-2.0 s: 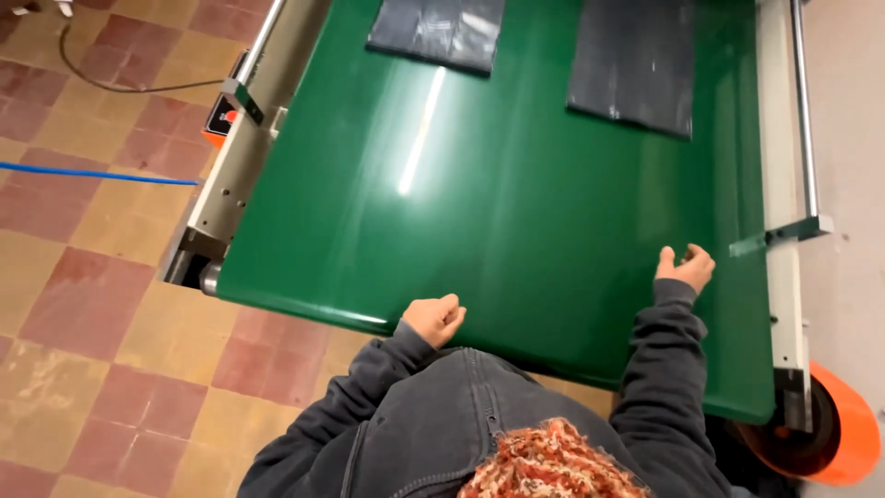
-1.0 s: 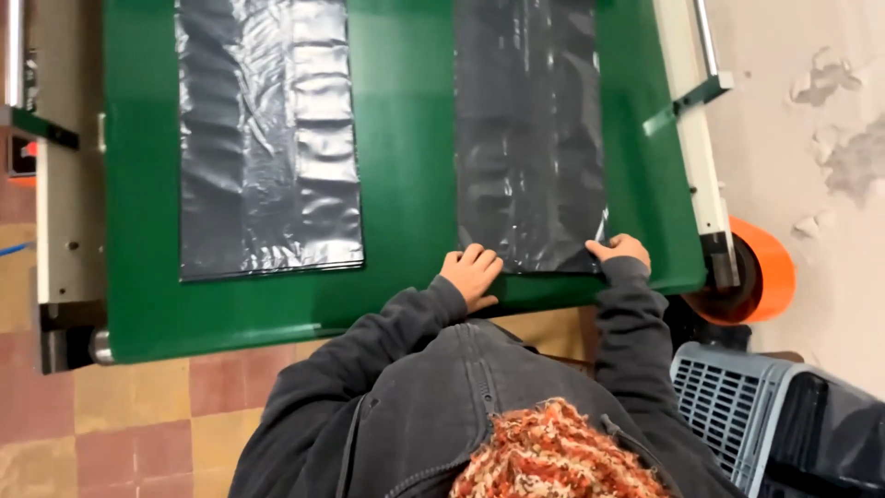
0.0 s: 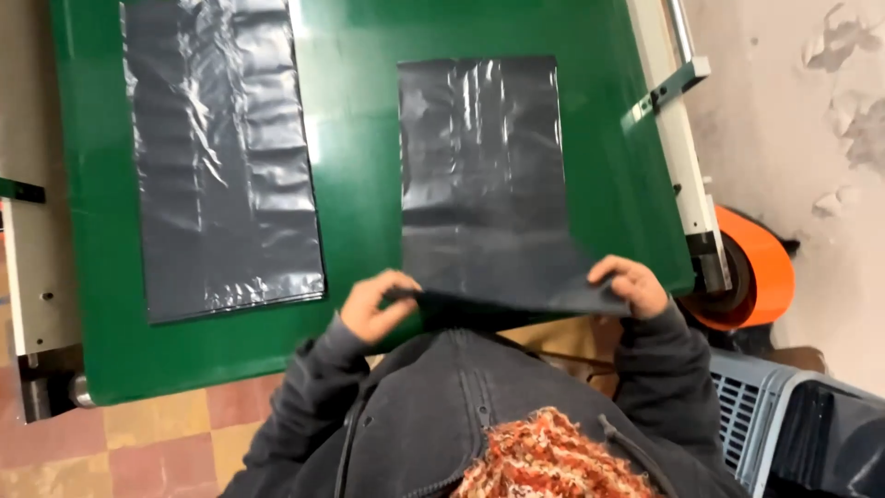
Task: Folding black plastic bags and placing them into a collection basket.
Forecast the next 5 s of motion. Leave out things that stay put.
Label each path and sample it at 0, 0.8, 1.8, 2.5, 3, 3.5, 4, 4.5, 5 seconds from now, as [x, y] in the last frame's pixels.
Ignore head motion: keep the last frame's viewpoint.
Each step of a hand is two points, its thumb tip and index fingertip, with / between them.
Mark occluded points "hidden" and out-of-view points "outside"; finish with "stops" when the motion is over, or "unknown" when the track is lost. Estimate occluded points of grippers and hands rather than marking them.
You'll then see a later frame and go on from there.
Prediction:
black plastic bag: [487, 194] [486, 179] [510, 219] [537, 230] [498, 229] stops
black plastic bag: [224, 155] [224, 155] [224, 155] [224, 155] [173, 221] [80, 227] [158, 221] [202, 173] [161, 201]
left hand: [412, 300]/[414, 287] [441, 139]/[421, 115] [454, 263]/[454, 244] [507, 217]/[491, 209] [305, 310]/[269, 273] [236, 300]/[226, 294] [141, 231]/[135, 218] [129, 128]/[107, 119] [81, 183]/[164, 170]
right hand: [615, 276]/[595, 265] [531, 104]/[543, 75] [546, 266]/[536, 240] [560, 245]/[550, 240] [343, 270]/[331, 246] [262, 287]/[247, 279] [309, 197]/[311, 185] [267, 113]/[275, 80] [261, 195]/[245, 189]

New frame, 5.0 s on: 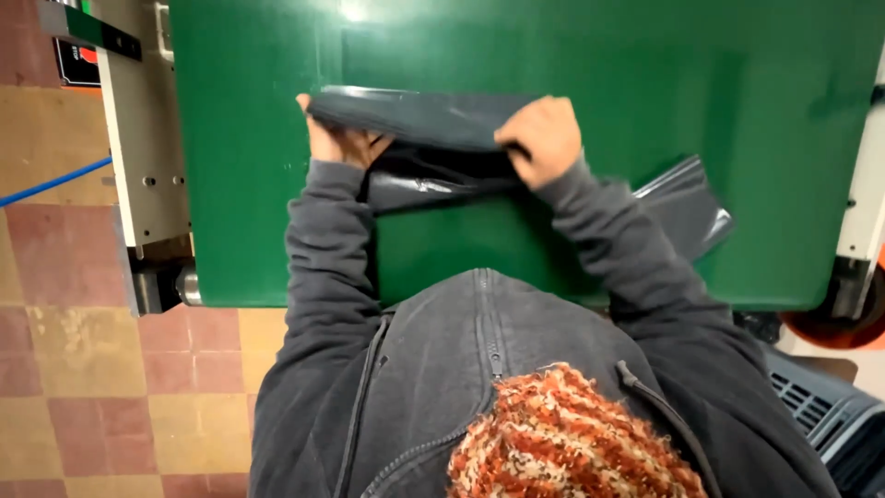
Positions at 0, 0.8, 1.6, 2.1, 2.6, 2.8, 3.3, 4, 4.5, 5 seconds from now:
black plastic bag: [684, 210] [684, 210] [684, 210] [639, 213] [705, 312] outside [852, 495] hidden hidden hidden
black plastic bag: [431, 141] [488, 201] [664, 200] [665, 204] [770, 345] outside outside hidden hidden hidden
left hand: [297, 98]/[371, 91] [460, 205]/[458, 207] [638, 188]/[625, 177] [651, 185]/[638, 168] [791, 367]/[830, 359] [737, 372]/[766, 358] [703, 345]/[722, 329] [675, 300]/[643, 303] [663, 286]/[652, 273] [670, 295]/[672, 266]
right hand: [509, 142]/[502, 134] [490, 249]/[474, 241] [686, 200]/[727, 185] [697, 214]/[757, 186] [800, 385]/[812, 382] outside outside [825, 236]/[864, 219] [776, 196]/[836, 193] [821, 225]/[849, 205]

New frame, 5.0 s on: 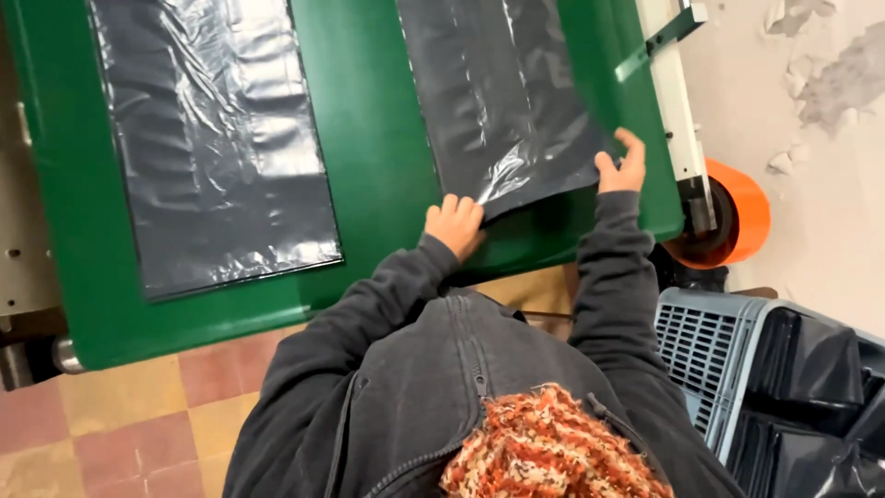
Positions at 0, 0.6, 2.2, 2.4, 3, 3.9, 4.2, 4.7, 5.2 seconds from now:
black plastic bag: [501, 97] [485, 125] [499, 96] [474, 104] [490, 142] [498, 149] [503, 157] stops
black plastic bag: [214, 138] [214, 138] [214, 138] [214, 138] [214, 138] [214, 138] [214, 138] [177, 121] [209, 141]
left hand: [481, 242]/[474, 214] [383, 114]/[380, 104] [375, 118]/[416, 115] [381, 121]/[404, 123] [363, 125]/[418, 122] [467, 139]/[456, 143] [453, 160]/[439, 139] [272, 238]/[243, 212] [189, 274]/[188, 261]
right hand: [597, 161]/[613, 140] [577, 91]/[552, 89] [553, 93]/[553, 84] [501, 46]/[517, 27] [559, 142]/[558, 135] [525, 171]/[519, 171] [537, 169]/[544, 159] [292, 249]/[265, 206] [335, 229]/[334, 222]

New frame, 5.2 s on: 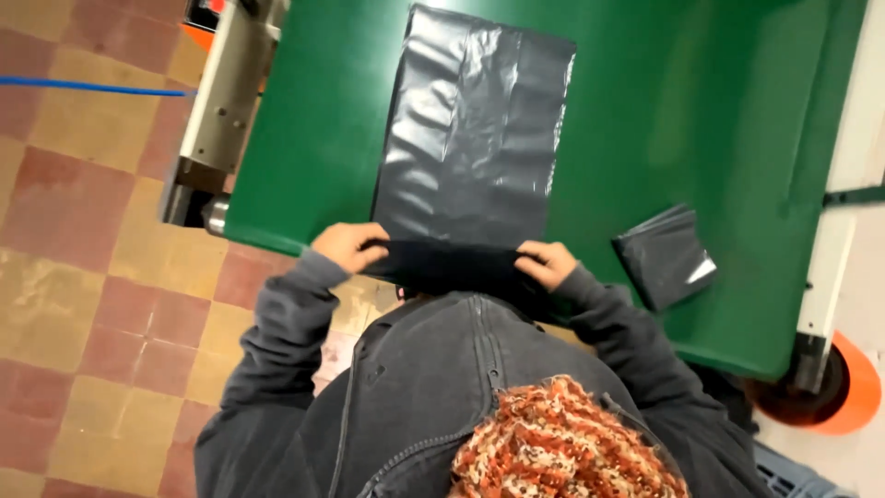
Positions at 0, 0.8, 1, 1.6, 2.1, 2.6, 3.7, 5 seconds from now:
black plastic bag: [665, 259] [665, 259] [665, 259] [665, 259] [665, 259] [665, 259] [682, 375] hidden
black plastic bag: [470, 152] [464, 89] [457, 86] [473, 148] [506, 173] [663, 223] [847, 438] hidden
left hand: [384, 253]/[385, 241] [431, 59]/[409, 35] [376, 59]/[424, 87] [405, 203]/[401, 197] [473, 155]/[461, 160] [609, 202]/[601, 192] [720, 368]/[747, 351] [654, 336]/[667, 313]
right hand: [519, 263]/[518, 257] [515, 64]/[528, 44] [517, 76]/[521, 66] [474, 213]/[465, 183] [510, 208]/[505, 197] [646, 235]/[675, 234] [742, 420]/[770, 410] outside

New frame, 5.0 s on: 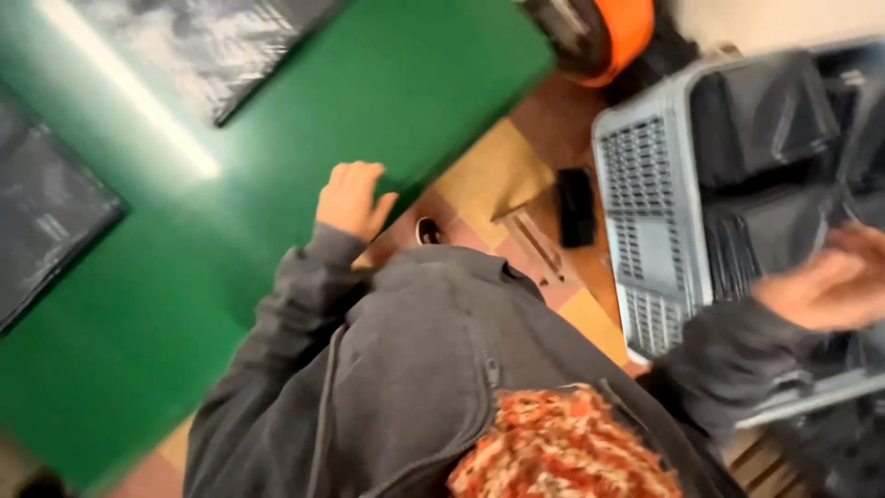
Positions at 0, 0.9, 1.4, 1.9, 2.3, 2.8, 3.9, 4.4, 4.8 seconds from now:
black plastic bag: [221, 41] [278, 50] [216, 68] [272, 29] [234, 35] [263, 56] [317, 60] [280, 79] [280, 79]
black plastic bag: [48, 208] [48, 208] [48, 208] [48, 208] [48, 208] [48, 208] [48, 208] [69, 189] [41, 147]
left hand: [391, 196]/[378, 168] [340, 180]/[304, 139] [217, 184]/[218, 170] outside [183, 44]/[232, 37] [197, 95]/[194, 82] [307, 72]/[289, 68] [180, 254]/[118, 230] [166, 238]/[116, 218]
right hand: [839, 252]/[850, 246] [413, 34]/[430, 10] [458, 51]/[424, 81] outside outside [381, 53]/[362, 46] [324, 75]/[319, 67] [233, 144]/[209, 111] [115, 217]/[91, 192]

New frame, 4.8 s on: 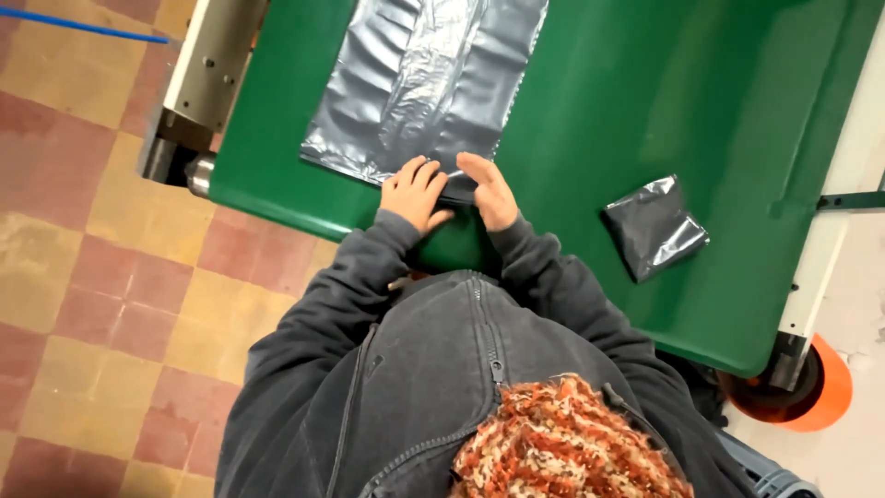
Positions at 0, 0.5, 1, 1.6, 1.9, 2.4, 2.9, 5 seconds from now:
black plastic bag: [426, 83] [471, 96] [475, 85] [454, 98] [454, 107] [482, 141] [512, 165] hidden
left hand: [450, 215]/[444, 176] [371, 188]/[374, 176] outside [351, 22]/[406, 47] [390, 91]/[353, 54] [448, 104]/[446, 141] [501, 143]/[498, 119] [639, 384]/[655, 374]
right hand: [478, 190]/[466, 156] [536, 212]/[536, 203] [558, 11]/outside [530, 100]/[528, 86] [518, 153]/[513, 138] [466, 197]/[460, 181] [516, 189]/[528, 185] outside

